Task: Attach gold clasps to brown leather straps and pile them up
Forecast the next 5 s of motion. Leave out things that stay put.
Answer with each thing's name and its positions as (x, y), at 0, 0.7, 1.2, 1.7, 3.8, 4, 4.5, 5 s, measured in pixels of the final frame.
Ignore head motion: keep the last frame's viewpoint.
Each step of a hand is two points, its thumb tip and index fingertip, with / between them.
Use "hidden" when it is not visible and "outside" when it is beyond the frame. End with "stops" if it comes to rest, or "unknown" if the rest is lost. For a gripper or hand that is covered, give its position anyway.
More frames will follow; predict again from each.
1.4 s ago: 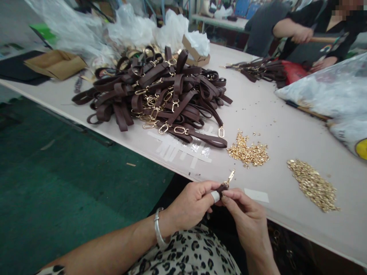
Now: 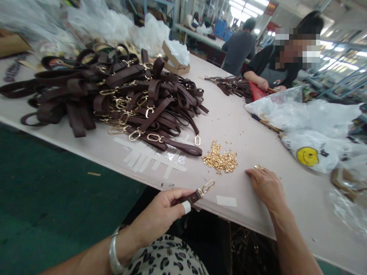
brown leather strap with gold clasp: (179, 146) (179, 146) (179, 146) (179, 146) (179, 146) (184, 178) (184, 178) (200, 188)
left hand: (195, 206)/(202, 196) (198, 203)/(201, 195) (191, 204)/(202, 199) (195, 207)/(205, 202) (174, 150)/(173, 139) (178, 163)/(177, 161) (188, 191)/(188, 177) (200, 199)/(206, 188)
right hand: (253, 174)/(248, 172) (201, 202)/(200, 198) (203, 204)/(202, 201) (205, 211)/(208, 206) (259, 227)/(256, 216) (229, 187)/(227, 181) (224, 176)/(223, 176) (202, 198)/(201, 194)

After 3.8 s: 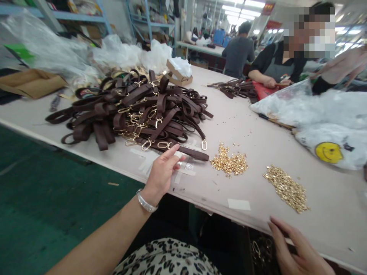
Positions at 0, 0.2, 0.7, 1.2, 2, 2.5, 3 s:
brown leather strap with gold clasp: (189, 152) (193, 181) (194, 182) (209, 191) (207, 201) (203, 193) (202, 193)
left hand: (182, 155)/(180, 145) (186, 167)/(185, 166) (197, 194)/(196, 180) (209, 201)/(214, 190) (207, 205)/(217, 199) (205, 198)/(206, 186) (208, 191)/(203, 190)
right hand: (274, 231)/(271, 219) (238, 189)/(236, 183) (232, 179)/(232, 179) (212, 200)/(210, 197) (211, 201)/(214, 205) (268, 176)/(263, 171) (270, 170)/(265, 166)

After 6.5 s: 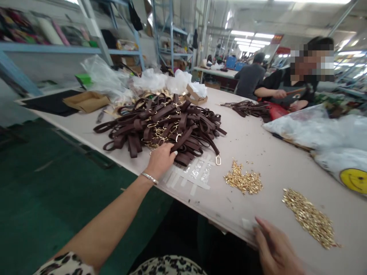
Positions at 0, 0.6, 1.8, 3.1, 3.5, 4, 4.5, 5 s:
brown leather strap with gold clasp: (181, 141) (212, 206) (210, 204) (223, 209) (224, 213) (231, 222) (226, 213) (224, 209)
left hand: (173, 152)/(175, 148) (190, 190)/(199, 182) (209, 209)/(216, 204) (227, 220)/(234, 209) (226, 225)/(237, 216) (227, 228)/(240, 218) (228, 218)/(236, 226) (230, 223)/(228, 213)
right hand: (256, 235)/(256, 222) (245, 193)/(246, 195) (249, 205)/(245, 204) (230, 218)/(228, 214) (229, 223)/(227, 222) (240, 222)/(244, 225) (285, 200)/(278, 196) (252, 216)/(256, 212)

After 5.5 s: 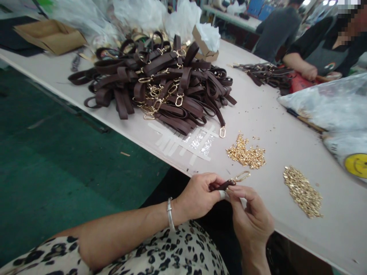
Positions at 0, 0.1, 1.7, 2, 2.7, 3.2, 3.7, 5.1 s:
brown leather strap with gold clasp: (185, 80) (185, 80) (185, 80) (185, 80) (184, 81) (193, 72) (212, 140) (200, 206)

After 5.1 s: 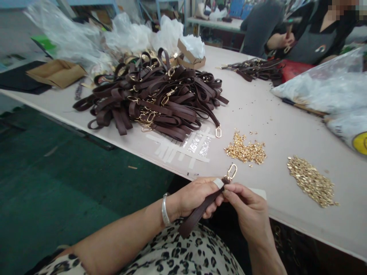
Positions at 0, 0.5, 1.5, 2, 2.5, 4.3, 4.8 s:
brown leather strap with gold clasp: (202, 207) (216, 212) (223, 176) (219, 175) (214, 174) hidden hidden
left hand: (227, 180)/(225, 198) (233, 194)/(239, 191) (227, 186)/(225, 182) unknown
right hand: (227, 192)/(225, 191) (230, 194)/(237, 200) (293, 156)/(289, 154) unknown

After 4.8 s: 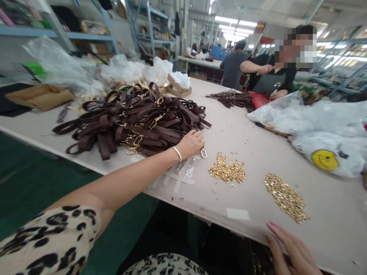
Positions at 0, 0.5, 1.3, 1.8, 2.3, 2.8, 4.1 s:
brown leather strap with gold clasp: (197, 137) (205, 139) (218, 205) (217, 212) (215, 219) (194, 239) (215, 210)
left hand: (202, 145)/(203, 147) (207, 143)/(211, 144) (222, 215)/(230, 205) (217, 221)/(231, 213) (214, 224)/(228, 217) (213, 219)/(215, 210) (217, 219)/(218, 215)
right hand: (268, 243)/(266, 227) (229, 196)/(230, 184) (230, 221)/(230, 215) (221, 221)/(221, 218) (222, 219)/(227, 221) (279, 204)/(277, 198) (219, 219)/(222, 214)

